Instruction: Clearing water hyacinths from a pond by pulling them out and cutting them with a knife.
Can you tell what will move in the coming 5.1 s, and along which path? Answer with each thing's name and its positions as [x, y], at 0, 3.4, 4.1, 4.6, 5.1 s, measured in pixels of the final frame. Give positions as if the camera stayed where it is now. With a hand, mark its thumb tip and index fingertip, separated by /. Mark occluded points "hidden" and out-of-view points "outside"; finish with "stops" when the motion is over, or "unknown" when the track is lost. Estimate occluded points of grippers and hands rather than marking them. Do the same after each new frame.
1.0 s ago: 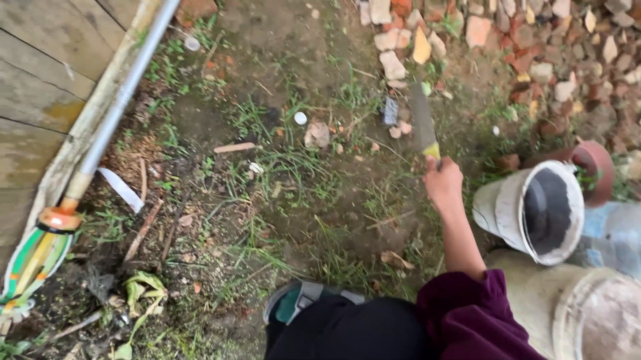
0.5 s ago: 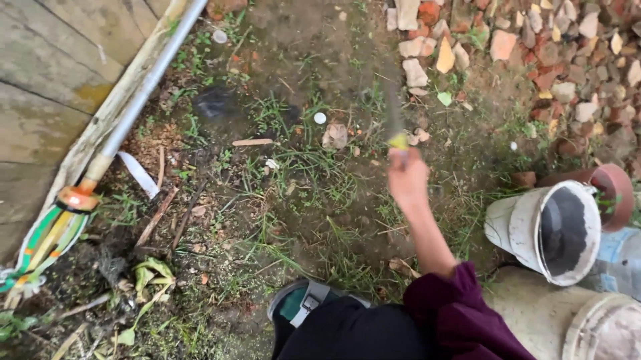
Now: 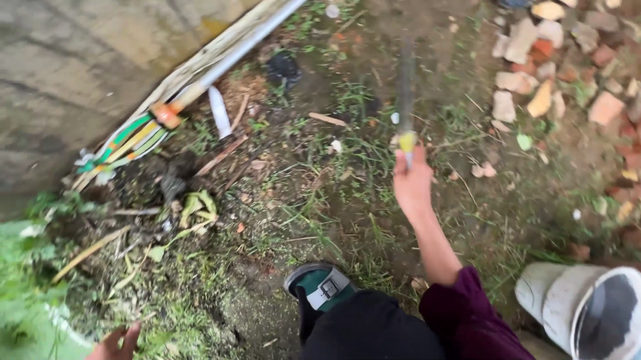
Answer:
large knife with yellow handle: [406, 110] hidden [158, 172] [137, 186] [203, 156]
water hyacinth with thick stalks and round leaves: hidden outside outside outside [22, 273]
left hand: [138, 326]/[135, 339] outside outside outside [18, 353]/[28, 346]

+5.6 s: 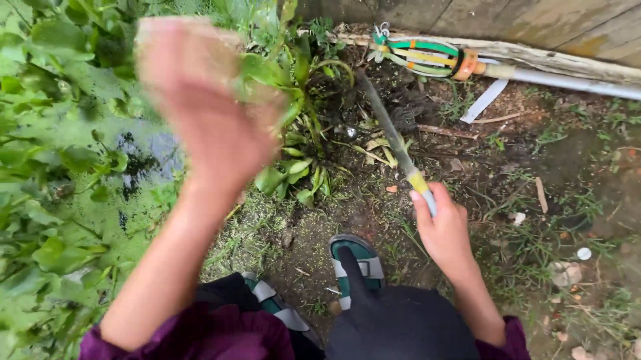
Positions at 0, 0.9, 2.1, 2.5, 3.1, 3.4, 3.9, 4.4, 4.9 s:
large knife with yellow handle: [396, 140] [402, 90] [479, 168] [409, 157] [523, 130] [506, 133] [542, 145] [598, 192] [603, 163]
water hyacinth with thick stalks and round leaves: [285, 85] [258, 100] [344, 121] [354, 117] [276, 117] [310, 123] [211, 154] [450, 185] [250, 196]
left hand: [282, 99]/[258, 53] [264, 121]/[253, 102] [344, 143]/[337, 130] [349, 139]/[340, 125] [265, 124]/[257, 123] [291, 122]/[275, 101] [200, 162]/[196, 155] [373, 198]/[354, 165] [231, 199]/[219, 188]
right hand: [414, 196]/[417, 189] [414, 158]/[412, 153] [474, 221]/[475, 219] [417, 193]/[425, 198] [498, 202]/[488, 204] [488, 206]/[478, 206] [512, 219]/[506, 225] [554, 252]/[541, 253] [555, 230]/[547, 236]

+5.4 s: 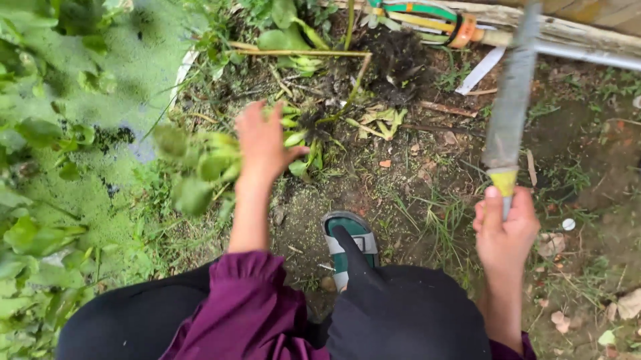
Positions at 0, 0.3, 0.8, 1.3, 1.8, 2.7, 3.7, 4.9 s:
large knife with yellow handle: [511, 120] [482, 124] [423, 130] [476, 129] [416, 147] [458, 136] [454, 140] [422, 135]
small leafy water hyacinth: [298, 140] [298, 140] [350, 127] [410, 81] [379, 89] [238, 149] [246, 172] [246, 172]
small water hyacinth with few leaves: [290, 40] [290, 40] [290, 40] [290, 40] [290, 40] [290, 40] [290, 40] [296, 70]
left hand: [308, 154]/[277, 106] [308, 159]/[281, 106] [338, 113]/[330, 104] [370, 65]/[368, 65] [355, 92]/[342, 77] [240, 164]/[222, 154] [363, 151]/[387, 117] [318, 88]/[309, 88]
right hand: [492, 191]/[488, 199] [474, 195]/[472, 204] [448, 194]/[454, 192] [477, 194]/[482, 202] [431, 187]/[440, 194] [460, 199]/[462, 207] [456, 199]/[456, 205] [433, 193]/[436, 195]

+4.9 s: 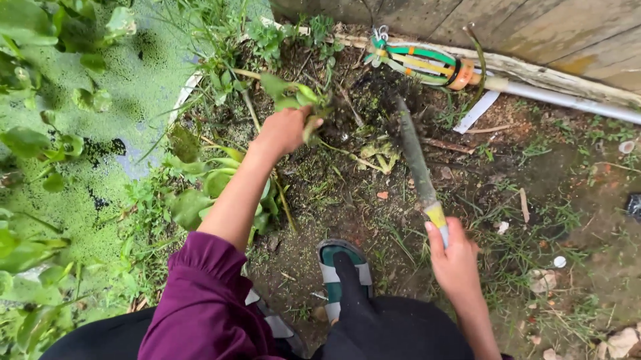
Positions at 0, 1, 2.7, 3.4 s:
large knife with yellow handle: [419, 170] [425, 179] [416, 197] [441, 195]
small water hyacinth with few leaves: [297, 100] [369, 122] [384, 140] [263, 149]
left hand: [319, 119]/[310, 118] [378, 146]/[379, 133] [365, 147]/[366, 137] [261, 178]/[245, 160]
right hand: [429, 229]/[431, 230] [432, 229]/[438, 237] [419, 238]/[430, 243] [435, 252]/[440, 259]

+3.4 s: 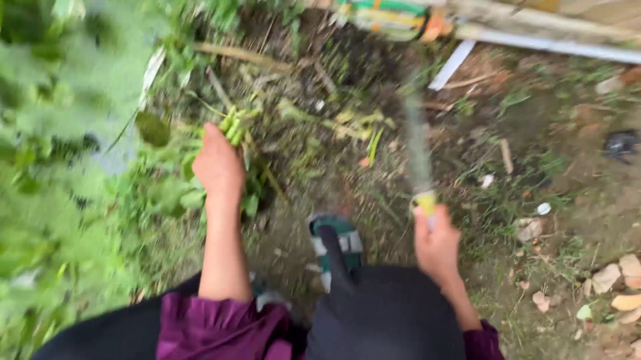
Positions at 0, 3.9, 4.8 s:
large knife with yellow handle: [419, 155] hidden [405, 99]
large water hyacinth with long runner: hidden [157, 154] [135, 80]
left hand: [236, 159]/[216, 141] [139, 153]/[103, 113] [119, 113]/[103, 88]

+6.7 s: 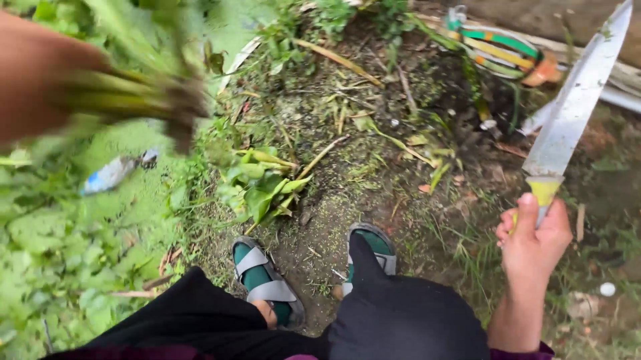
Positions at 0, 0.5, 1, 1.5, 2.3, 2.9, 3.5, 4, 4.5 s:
large knife with yellow handle: [571, 120] [526, 105] [348, 114] [304, 132] [441, 114] [442, 121] [444, 127] [420, 118] [280, 61]
large water hyacinth with long runner: [130, 90] [265, 158] [252, 149] [243, 143] stops
water hyacinth with slender stalks: hidden hidden hidden [62, 70] [143, 19] [105, 31] [125, 89] [183, 132] [157, 98]
left hand: [105, 112]/[115, 92] [287, 165]/[300, 148] [300, 182]/[302, 128] [55, 108]/[56, 97] [140, 53]/[142, 32] [131, 109]/[134, 99] [136, 104]/[136, 101] [211, 110]/[185, 110] [175, 109]/[160, 111]
right hand: [530, 193]/[525, 206] [507, 177]/[507, 190] [359, 154]/[368, 158] [335, 161]/[344, 157] [455, 167]/[466, 171] unknown

